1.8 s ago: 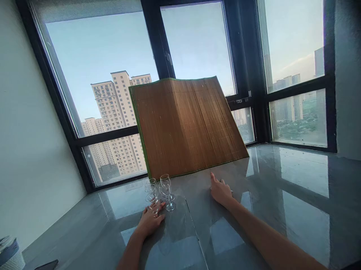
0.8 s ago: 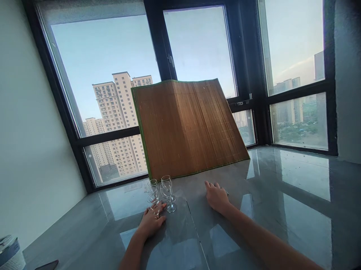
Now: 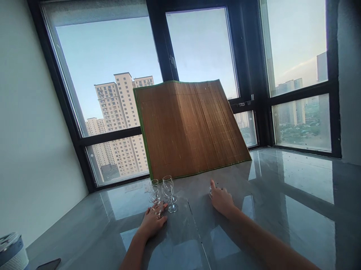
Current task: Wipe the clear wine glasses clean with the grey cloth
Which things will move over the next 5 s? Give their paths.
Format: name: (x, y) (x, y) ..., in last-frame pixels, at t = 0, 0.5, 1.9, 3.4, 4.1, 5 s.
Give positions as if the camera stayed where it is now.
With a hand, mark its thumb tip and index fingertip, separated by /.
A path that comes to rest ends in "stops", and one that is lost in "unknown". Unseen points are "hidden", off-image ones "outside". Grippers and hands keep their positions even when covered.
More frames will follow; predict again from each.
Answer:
grey cloth: (212, 192) (215, 190) (203, 193) (196, 217) (202, 225) (205, 239)
left hand: (164, 218)/(167, 205) (165, 217)/(167, 204) (165, 218)/(164, 209) (167, 218)/(163, 217) stops
right hand: (214, 193)/(211, 181) (212, 195)/(204, 181) (206, 195)/(203, 180) (198, 224)/(181, 204) (207, 238)/(185, 214) (202, 251)/(183, 231)

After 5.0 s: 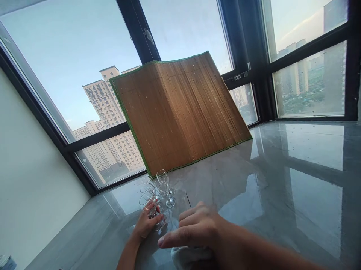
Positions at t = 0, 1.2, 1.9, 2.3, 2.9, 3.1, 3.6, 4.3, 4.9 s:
grey cloth: (189, 258) (187, 214) (197, 190) (197, 192) (198, 191) (198, 191) (196, 190) (199, 178) (198, 175)
clear wine glass: (152, 208) (152, 208) (152, 208) (153, 213) (145, 212) (141, 211) (114, 198) (184, 184) (187, 189)
left hand: (162, 214)/(159, 214) (161, 215)/(158, 216) (158, 222)/(156, 214) (160, 221)/(158, 215) (155, 214)/(155, 215) (154, 214)/(155, 217) (130, 198)/(132, 200) (183, 196)/(186, 194) (180, 202)/(184, 194)
right hand: outside/(160, 251) (191, 221)/(171, 207) (198, 192)/(191, 186) (198, 193)/(191, 188) (198, 194)/(191, 189) (198, 194)/(191, 189) (195, 192)/(189, 180) (198, 175)/(203, 163) (197, 176)/(197, 164)

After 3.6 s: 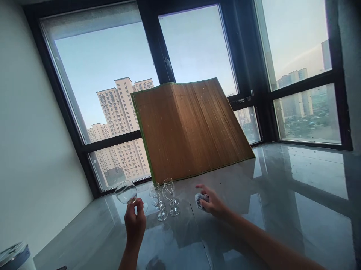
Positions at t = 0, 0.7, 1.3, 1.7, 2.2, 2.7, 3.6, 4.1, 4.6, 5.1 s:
grey cloth: (201, 200) (206, 188) (204, 185) (201, 192) (200, 197) (197, 207) (198, 204) (204, 191) (194, 202) (193, 208)
clear wine glass: (129, 197) (190, 192) (193, 198) (191, 201) (189, 201) (187, 208) (187, 207) (185, 201) (183, 193) (170, 193)
left hand: (143, 199)/(143, 202) (189, 204)/(191, 203) (185, 210)/(190, 203) (182, 210)/(187, 203) (180, 209)/(186, 205) (176, 214)/(182, 216) (178, 212)/(184, 214) (180, 210)/(183, 212) (189, 201)/(187, 201) (177, 199)/(179, 200)
right hand: (201, 202)/(195, 189) (205, 185)/(209, 175) (204, 186)/(204, 175) (202, 192)/(199, 180) (202, 198)/(195, 183) (202, 211)/(191, 189) (204, 203)/(193, 191) (206, 190)/(202, 180) (197, 206)/(191, 192) (197, 211)/(189, 196)

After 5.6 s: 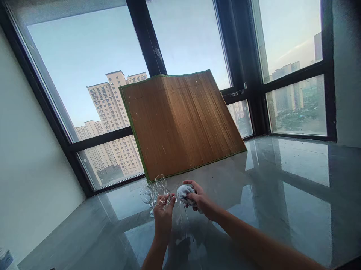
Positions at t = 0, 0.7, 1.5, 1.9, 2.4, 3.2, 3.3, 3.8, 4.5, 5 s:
grey cloth: (185, 194) (184, 203) (189, 200) (188, 200) (199, 188) (203, 183) (205, 180) (201, 177) (192, 187) (191, 187)
clear wine glass: (162, 197) (170, 195) (179, 193) (179, 193) (193, 184) (196, 179) (195, 175) stops
clear wine glass: (160, 194) (160, 194) (160, 194) (160, 194) (160, 194) (160, 194) (160, 194) (160, 194) (177, 193) (177, 193)
left hand: (175, 196)/(174, 196) (178, 200)/(178, 201) (182, 203)/(184, 194) (182, 199)/(184, 197) (167, 202)/(166, 206) (167, 203)/(165, 208) (166, 202)/(165, 208) (167, 200)/(165, 198) (178, 198)/(177, 197) (177, 199)/(171, 192)
right hand: (188, 196)/(184, 185) (186, 208)/(179, 190) (187, 207)/(185, 189) (185, 206)/(185, 189) (196, 192)/(198, 181) (203, 187)/(206, 173) (204, 185)/(211, 171) (203, 179)/(208, 165) (193, 191)/(192, 174) (192, 191)/(192, 174)

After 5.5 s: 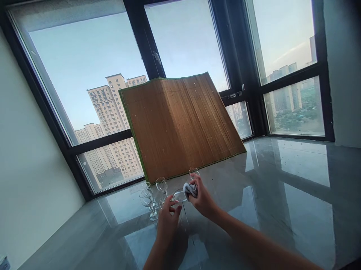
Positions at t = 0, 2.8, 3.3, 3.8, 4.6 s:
grey cloth: (190, 191) (188, 197) (185, 200) (184, 200) (183, 194)
right hand: (191, 196)/(190, 177) (187, 200)/(187, 185) (185, 200)/(185, 184) (185, 205)/(181, 183) (185, 197)/(183, 179)

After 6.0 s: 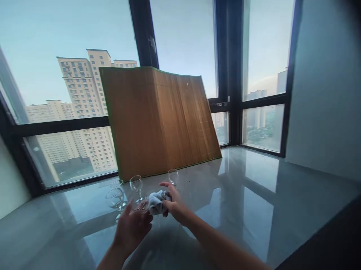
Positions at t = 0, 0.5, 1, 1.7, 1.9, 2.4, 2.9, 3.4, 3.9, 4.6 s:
grey cloth: (158, 202) (155, 216) (155, 219) (157, 216) (163, 204) (177, 195) (178, 193) (179, 191) (179, 188) (173, 191)
clear wine glass: (147, 206) (144, 209) (148, 210) (153, 217) (158, 201) (176, 190) (177, 189) (177, 188) (176, 192) hidden
left hand: (138, 200)/(146, 204) (143, 201)/(156, 212) (141, 200)/(156, 211) (137, 199)/(147, 208) (134, 199)/(140, 206) (139, 202)/(141, 206) (139, 203)/(141, 206) (138, 204)/(140, 206) (139, 203)/(140, 206) (135, 208)/(139, 211)
right hand: (161, 204)/(159, 186) (154, 222)/(152, 195) (154, 227)/(151, 203) (156, 224)/(153, 203) (160, 210)/(162, 194) (174, 199)/(180, 188) unknown

